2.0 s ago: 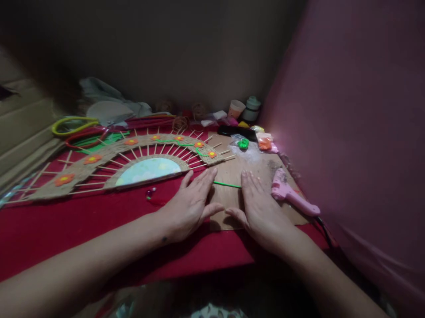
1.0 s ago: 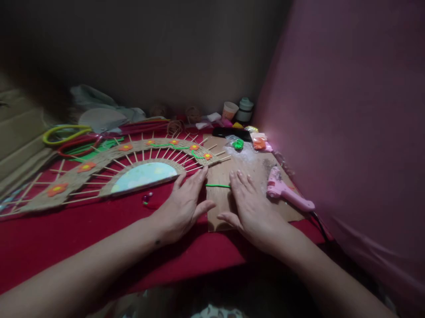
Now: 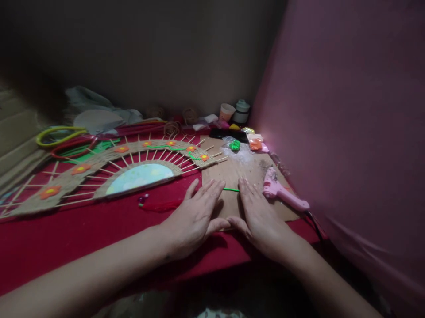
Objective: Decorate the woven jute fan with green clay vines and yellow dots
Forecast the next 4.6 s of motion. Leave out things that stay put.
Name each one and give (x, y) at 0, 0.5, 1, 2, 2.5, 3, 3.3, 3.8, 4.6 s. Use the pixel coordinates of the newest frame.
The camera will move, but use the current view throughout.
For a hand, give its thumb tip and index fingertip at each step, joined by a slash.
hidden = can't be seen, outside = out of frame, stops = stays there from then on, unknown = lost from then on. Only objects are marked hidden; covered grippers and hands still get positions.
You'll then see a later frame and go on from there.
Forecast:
left hand: (233, 221)/(224, 184) (239, 226)/(233, 191) (219, 208)/(216, 175) (216, 202)/(208, 171) (222, 217)/(216, 184) (221, 215)/(215, 182) (209, 194)/(204, 164) (214, 206)/(215, 178) (226, 222)/(221, 187)
right hand: (224, 213)/(237, 182) (225, 214)/(235, 185) (221, 213)/(235, 180) (227, 206)/(241, 174) (223, 218)/(239, 187) (223, 217)/(241, 185) (238, 201)/(256, 168) (224, 216)/(243, 183) (218, 216)/(231, 184)

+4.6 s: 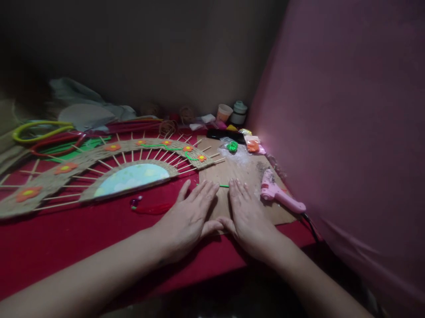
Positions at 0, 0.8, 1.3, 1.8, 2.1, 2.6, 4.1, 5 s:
thin green clay strand: (224, 186) (222, 183) (222, 184) (217, 189) (224, 189) (223, 190) (163, 180) (81, 165)
left hand: (226, 225)/(219, 189) (200, 186)/(200, 166) (207, 199)/(210, 174) (200, 192)/(207, 170) (198, 186)/(204, 177) (201, 188)/(205, 183) (132, 182)/(138, 186) (43, 170)/(57, 173)
right hand: (216, 219)/(229, 186) (231, 197)/(239, 169) (214, 205)/(215, 176) (217, 209)/(221, 178) (253, 188)/(241, 168) (247, 187)/(237, 184) (186, 171)/(180, 175) (107, 151)/(95, 153)

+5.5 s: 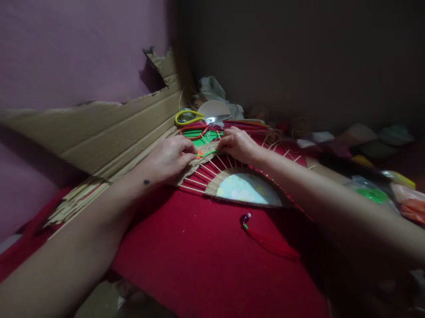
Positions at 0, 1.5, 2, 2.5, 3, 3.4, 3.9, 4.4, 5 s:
thin green clay strand: (209, 154) (211, 155) (211, 155) (203, 160) (201, 161) stops
left hand: (194, 155)/(196, 156) (189, 153)/(194, 154) (191, 155)/(193, 156) (189, 157)/(193, 159) (190, 160)/(192, 162) (191, 163)/(192, 166) stops
right hand: (220, 150)/(218, 153) (233, 145)/(227, 148) (233, 149)/(227, 153) (205, 160)/(203, 161) (210, 155)/(207, 160) (207, 154)/(208, 159) (207, 154)/(208, 158) (207, 155)/(209, 160) (210, 153)/(207, 157)

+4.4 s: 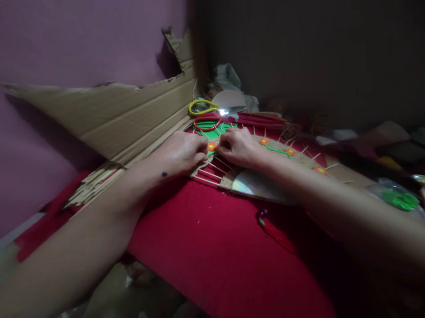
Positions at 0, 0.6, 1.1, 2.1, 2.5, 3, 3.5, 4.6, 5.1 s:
thin green clay strand: (212, 155) (213, 155) (210, 156) hidden hidden hidden (209, 156) (227, 158) (227, 158)
woven jute fan with orange flowers: (258, 163) (258, 163) (258, 163) (258, 163) (258, 163) (258, 163) (258, 163) (276, 155) (290, 159)
left hand: (205, 157)/(203, 159) (205, 157)/(206, 160) (191, 160)/(193, 163) (197, 156)/(199, 160) (199, 158)/(196, 161) (194, 157)/(194, 161) (196, 144)/(196, 149) (207, 141)/(204, 134) (203, 146)/(205, 148)
right hand: (222, 146)/(223, 152) (224, 144)/(222, 149) (223, 143)/(219, 146) (208, 159)/(205, 163) (208, 161)/(200, 164) (206, 164)/(202, 167) (223, 151)/(218, 158) (271, 183)/(248, 179) (273, 176)/(276, 177)

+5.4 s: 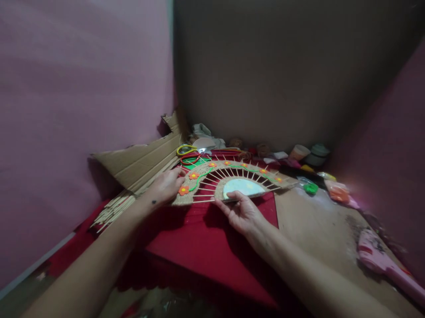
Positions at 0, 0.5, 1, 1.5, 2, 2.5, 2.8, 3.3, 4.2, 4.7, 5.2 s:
thin green clay strand: (199, 180) (199, 180) (210, 185) (208, 190) (207, 191) (209, 189) (209, 189) (209, 190) (208, 189) (209, 190) (208, 195)
woven jute fan with orange flowers: (236, 175) (246, 177) (254, 178) stops
left hand: (184, 178)/(185, 178) (189, 187)/(189, 185) (206, 173)/(205, 175) (217, 179)/(216, 179) (214, 180)/(211, 181) (216, 180)/(217, 182) (217, 180)/(217, 182) (210, 179)/(207, 179) (206, 183)/(207, 185) (210, 181)/(209, 183) (215, 176)/(212, 180)
right hand: (227, 194)/(234, 192) (242, 197)/(243, 197) (245, 210)/(252, 208) stops

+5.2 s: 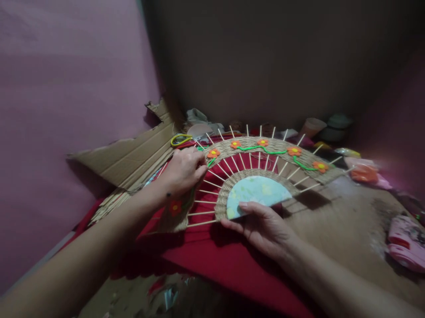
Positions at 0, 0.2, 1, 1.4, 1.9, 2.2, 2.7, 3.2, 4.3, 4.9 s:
woven jute fan with orange flowers: (248, 167) (247, 167) (248, 167) (243, 173) (238, 179) (237, 180) (234, 183) stops
left hand: (205, 166)/(203, 170) (206, 166)/(203, 168) (207, 164)/(208, 167) (186, 153)/(185, 154) (197, 156)/(204, 175) unknown
right hand: (239, 206)/(246, 202) (240, 206)/(247, 202) (239, 206)/(246, 202) (245, 211)/(252, 207) (246, 219)/(253, 214) (231, 267)/(222, 292) (229, 178)/(214, 159) (230, 181)/(212, 162) (229, 188)/(207, 170) (233, 183)/(213, 164)

